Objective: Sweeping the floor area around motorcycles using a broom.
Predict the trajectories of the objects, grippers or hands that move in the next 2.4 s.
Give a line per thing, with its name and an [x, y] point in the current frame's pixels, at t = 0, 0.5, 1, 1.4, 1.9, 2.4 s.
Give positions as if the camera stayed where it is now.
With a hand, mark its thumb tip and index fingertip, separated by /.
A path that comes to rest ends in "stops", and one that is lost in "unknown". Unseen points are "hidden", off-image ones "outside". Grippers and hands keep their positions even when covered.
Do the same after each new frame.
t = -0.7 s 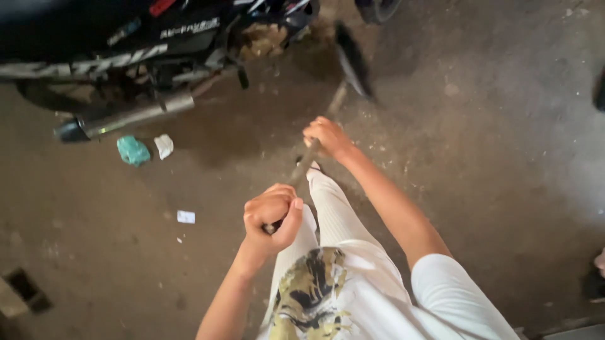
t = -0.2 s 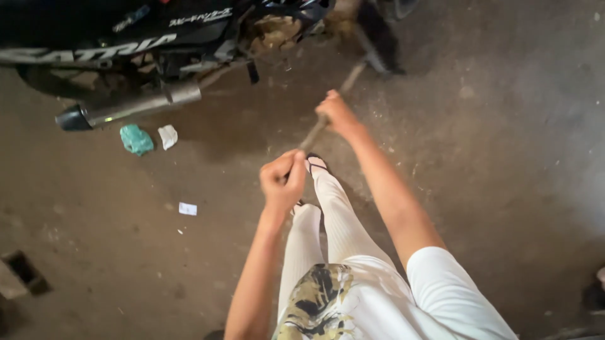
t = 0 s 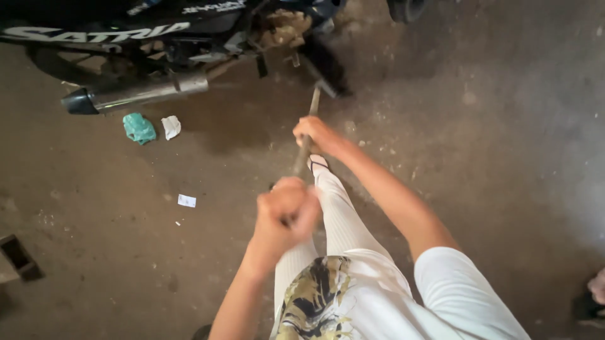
broom with wooden handle and black bristles: [312, 115] [275, 159] [55, 294] [133, 277] outside [58, 217]
crumpled green plastic bag: [139, 128] [139, 128] [139, 128] [139, 128] outside outside
crumpled white paper: [171, 127] [171, 127] [171, 127] [171, 127] outside outside
left hand: [317, 194]/[297, 216] [226, 234]/[207, 246] outside outside outside outside
right hand: [299, 144]/[302, 141] [278, 169]/[276, 167] [101, 275]/[111, 276] [163, 259]/[173, 258] [16, 322]/[24, 316] [124, 207]/[117, 206]

